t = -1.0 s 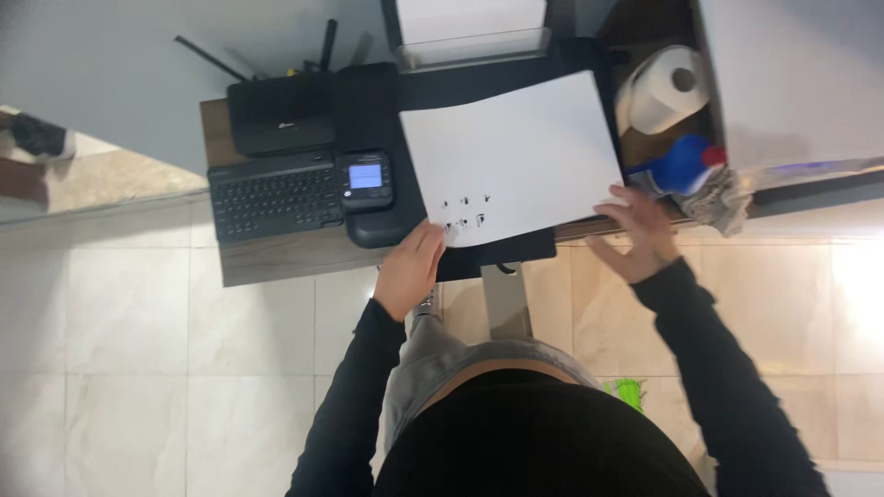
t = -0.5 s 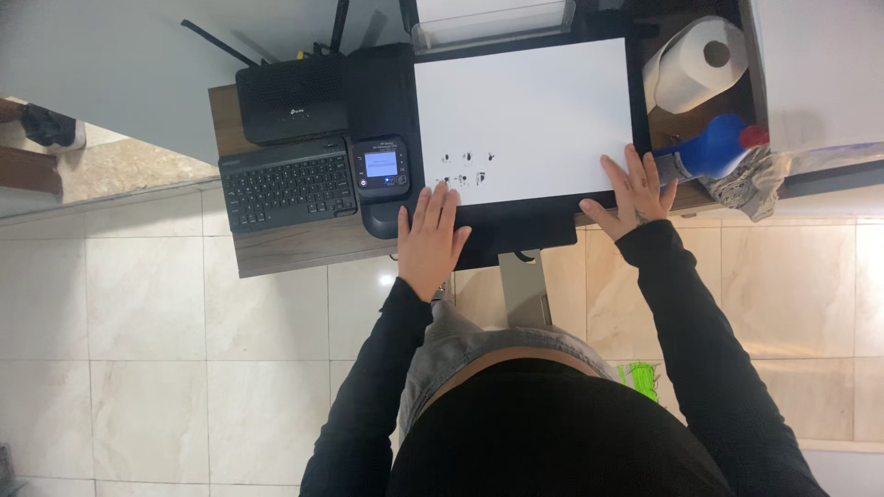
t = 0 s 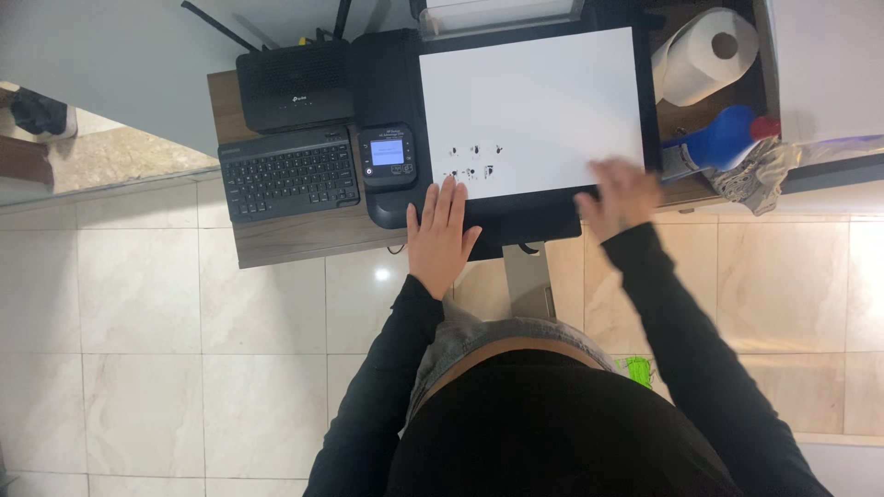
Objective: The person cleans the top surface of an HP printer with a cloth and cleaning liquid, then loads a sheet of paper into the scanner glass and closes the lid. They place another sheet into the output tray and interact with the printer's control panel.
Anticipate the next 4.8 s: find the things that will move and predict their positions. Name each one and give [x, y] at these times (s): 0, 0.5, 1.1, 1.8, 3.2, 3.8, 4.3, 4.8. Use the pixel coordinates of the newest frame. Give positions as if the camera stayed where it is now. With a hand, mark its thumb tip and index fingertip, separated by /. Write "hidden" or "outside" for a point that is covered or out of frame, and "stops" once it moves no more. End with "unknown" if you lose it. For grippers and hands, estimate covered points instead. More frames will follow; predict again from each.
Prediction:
left hand: [477, 228]/[459, 185] [486, 244]/[470, 190] [506, 245]/[498, 194] [511, 234]/[500, 187] [486, 286]/[479, 255] [477, 294]/[476, 271] [504, 305]/[504, 284] [481, 314]/[476, 297]
right hand: [578, 200]/[591, 163] [504, 240]/[510, 180] [586, 253]/[600, 205] [647, 316]/[641, 291] [589, 265]/[587, 251] [587, 285]/[586, 268] [554, 287]/[555, 289] [568, 266]/[568, 256]

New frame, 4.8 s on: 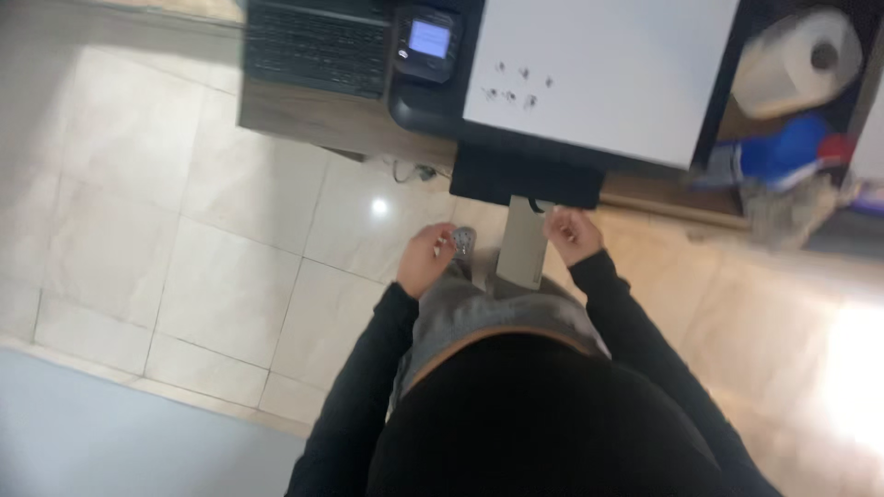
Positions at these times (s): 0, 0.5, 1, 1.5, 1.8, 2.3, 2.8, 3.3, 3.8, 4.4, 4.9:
printer control panel with lit screen: [428, 43] [428, 43] [428, 43] [463, 50] [453, 39] [442, 46] stops
left hand: [450, 244]/[452, 228] [397, 250]/[391, 232] [370, 184]/[372, 167] [348, 175]/[352, 160] [359, 161]/[363, 144] [413, 77]/[409, 33] [416, 80]/[415, 43] stops
right hand: [551, 236]/[555, 228] [539, 225]/[541, 217] [469, 127]/[478, 118] [459, 95]/[497, 21] [468, 74]/[489, 18] [458, 73]/[472, 19] [460, 82]/[466, 17] [443, 78]/[469, 18] [446, 78]/[468, 17] [450, 95]/[477, 19] [452, 92]/[475, 18]

